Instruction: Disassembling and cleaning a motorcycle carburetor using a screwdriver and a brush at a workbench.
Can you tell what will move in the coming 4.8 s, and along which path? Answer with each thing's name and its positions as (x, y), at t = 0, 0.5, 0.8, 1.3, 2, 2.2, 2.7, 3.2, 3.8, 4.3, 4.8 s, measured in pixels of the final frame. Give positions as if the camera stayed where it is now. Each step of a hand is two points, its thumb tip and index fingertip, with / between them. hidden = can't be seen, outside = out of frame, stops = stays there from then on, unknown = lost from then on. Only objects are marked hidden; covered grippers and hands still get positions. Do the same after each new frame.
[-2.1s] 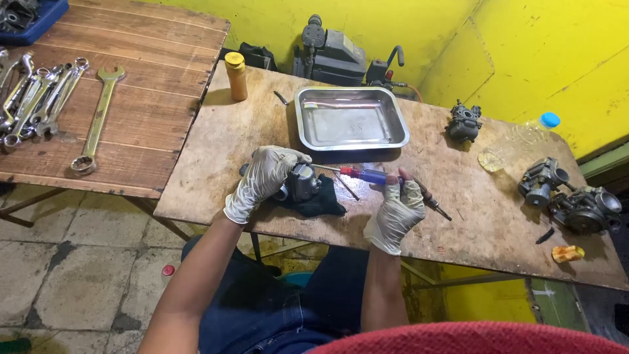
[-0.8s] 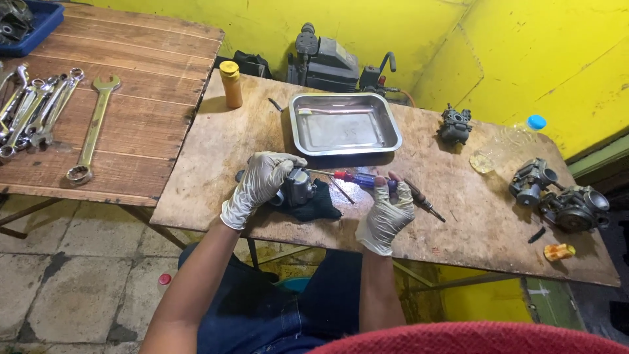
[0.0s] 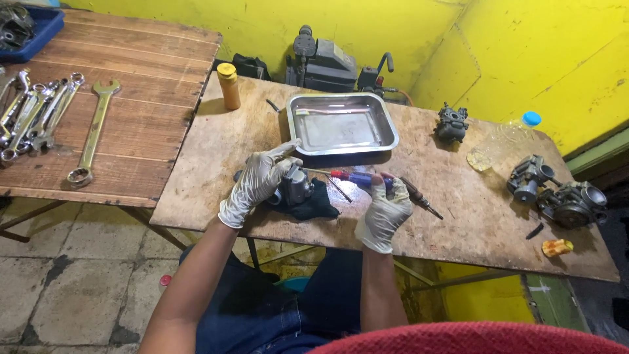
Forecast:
left hand: (295, 159)/(304, 140) (293, 159)/(303, 143) (293, 159)/(303, 144) (293, 162)/(304, 147) (288, 163)/(304, 157) (289, 164)/(305, 158) stops
right hand: (371, 172)/(380, 171) (363, 184)/(370, 176) (357, 185)/(366, 176) (355, 186)/(362, 178) (347, 187)/(357, 180) (348, 183)/(352, 183) (345, 186)/(355, 182) (343, 176)/(354, 191) (346, 189)/(343, 172) (351, 186)/(340, 168) (352, 192)/(349, 177)

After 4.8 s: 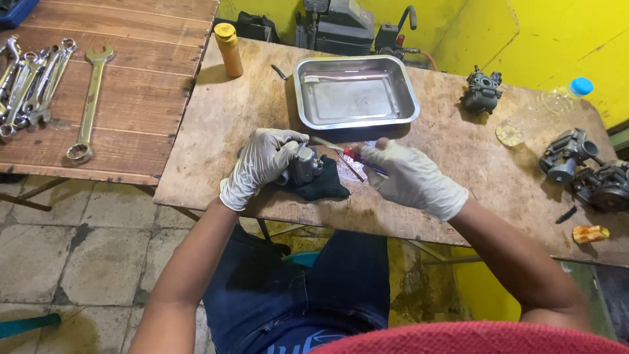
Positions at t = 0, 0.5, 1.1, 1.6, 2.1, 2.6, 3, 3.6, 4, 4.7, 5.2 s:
screwdriver with blue and red handle: (357, 155) (357, 151) (335, 123) (333, 118) (327, 116) (307, 118) (305, 117) (319, 123) (363, 137) (365, 162) (323, 123)
silver carburetor: (301, 165) (299, 167) (298, 168) (296, 168) (297, 169) (297, 169) (298, 169) (298, 168) (298, 164) (275, 147) (268, 142)
left hand: (295, 141)/(308, 139) (296, 142)/(306, 140) (296, 142)/(306, 141) (295, 142)/(305, 141) (296, 143)/(307, 140) (297, 142)/(306, 142) (300, 142)/(305, 146) (300, 141)/(307, 141) (310, 160)/(308, 137) (278, 127)/(282, 118) (260, 125)/(267, 117)
right hand: (362, 173)/(360, 156) (373, 164)/(384, 138) (334, 94)/(346, 71) (328, 92)/(338, 69) (318, 91)/(330, 65) (312, 78)/(302, 84) (305, 78)/(302, 94) (320, 69)/(319, 82) (398, 87)/(383, 88) (376, 145)/(394, 129) (341, 96)/(361, 77)

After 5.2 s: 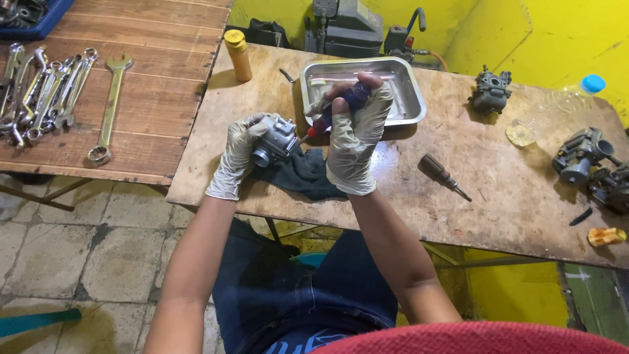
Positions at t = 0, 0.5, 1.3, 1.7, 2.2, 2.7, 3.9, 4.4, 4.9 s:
screwdriver with blue and red handle: (325, 120) (315, 120) (321, 124) (320, 122) (304, 136) (311, 133) (312, 123) stops
right hand: (343, 94)/(362, 75) (327, 93)/(345, 74) (339, 97)/(357, 82) (337, 96)/(354, 81) (298, 119)/(318, 107) (315, 109)/(336, 97) (305, 109)/(336, 84) (313, 101)/(328, 73) (318, 96)/(334, 70)

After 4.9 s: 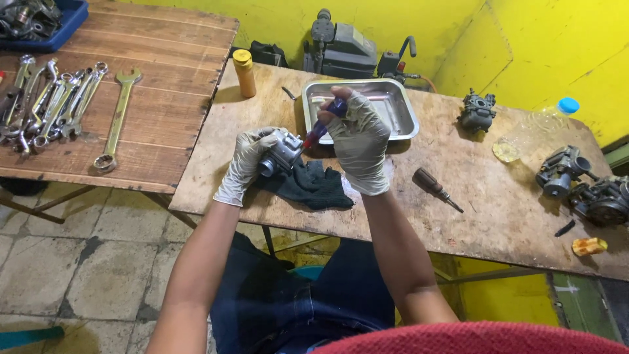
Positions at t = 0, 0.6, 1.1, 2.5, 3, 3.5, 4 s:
screwdriver with blue and red handle: (318, 130) (351, 190) (353, 209) (370, 203) (360, 202) (350, 210) (356, 208)
silver carburetor: (280, 151) (298, 166) (306, 172) (292, 171) (291, 183) stops
left hand: (277, 134)/(283, 129) (307, 160)/(306, 140) (321, 176)/(318, 154) (302, 182)/(304, 151) (296, 203)/(299, 167) (289, 212)/(294, 173) (292, 207)/(291, 169)
right hand: (324, 109)/(339, 86) (363, 196)/(367, 193) (367, 220)/(366, 208) (378, 215)/(376, 202) (362, 209)/(363, 197) (356, 218)/(355, 205) (360, 217)/(361, 204)

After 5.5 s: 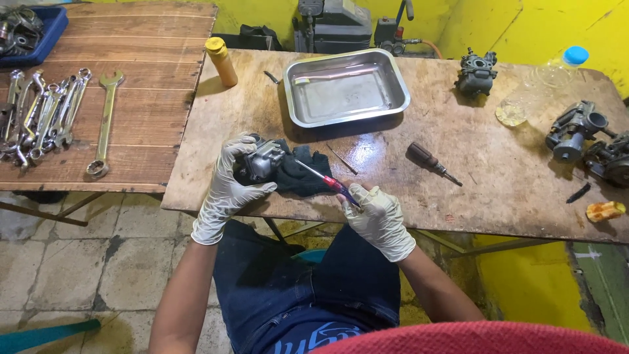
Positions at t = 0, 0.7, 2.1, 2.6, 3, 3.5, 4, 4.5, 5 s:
screwdriver with blue and red handle: (336, 186) (319, 186) (317, 192) (318, 190) (318, 190) (322, 194) (322, 192) stops
silver carburetor: (261, 162) (257, 173) (263, 176) (263, 178) (261, 179) (262, 180) (261, 181) (258, 182) (256, 182)
left hand: (276, 186)/(251, 147) (273, 180)/(249, 157) (269, 178)/(260, 164) (268, 184)/(257, 168) (269, 183)/(253, 170) (268, 181)/(258, 171) (266, 180)/(255, 172) (259, 176)/(251, 172) (258, 178)/(249, 175)
right hand: (342, 197)/(344, 185) (331, 197)/(325, 181) (309, 210)/(326, 187) (324, 188)/(325, 205) (326, 205)/(330, 188) (318, 204)/(326, 195) (320, 205)/(322, 187) (316, 205)/(321, 190) (330, 208)/(318, 192)

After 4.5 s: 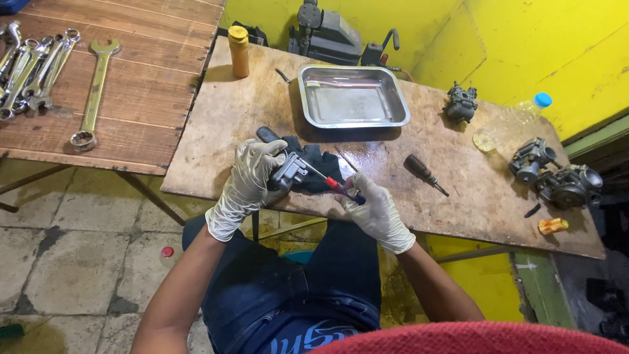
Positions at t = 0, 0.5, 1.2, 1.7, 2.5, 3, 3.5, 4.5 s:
screwdriver with blue and red handle: (337, 186) (338, 185) (338, 178) (336, 183) (337, 180) (338, 180) (336, 170) (348, 158)
left hand: (288, 166)/(281, 161) (288, 168)/(281, 163) (286, 162)/(281, 161) (286, 172)/(281, 160) (289, 170)/(282, 160) (291, 168)/(286, 160) (291, 170)/(278, 146) (291, 177)/(283, 131)
right hand: (332, 201)/(338, 187) (347, 204)/(338, 188) (333, 187)/(343, 173) (326, 188)/(342, 184) (327, 187)/(335, 185) (333, 187)/(340, 180) (337, 180)/(339, 164) (273, 192)/(291, 137)

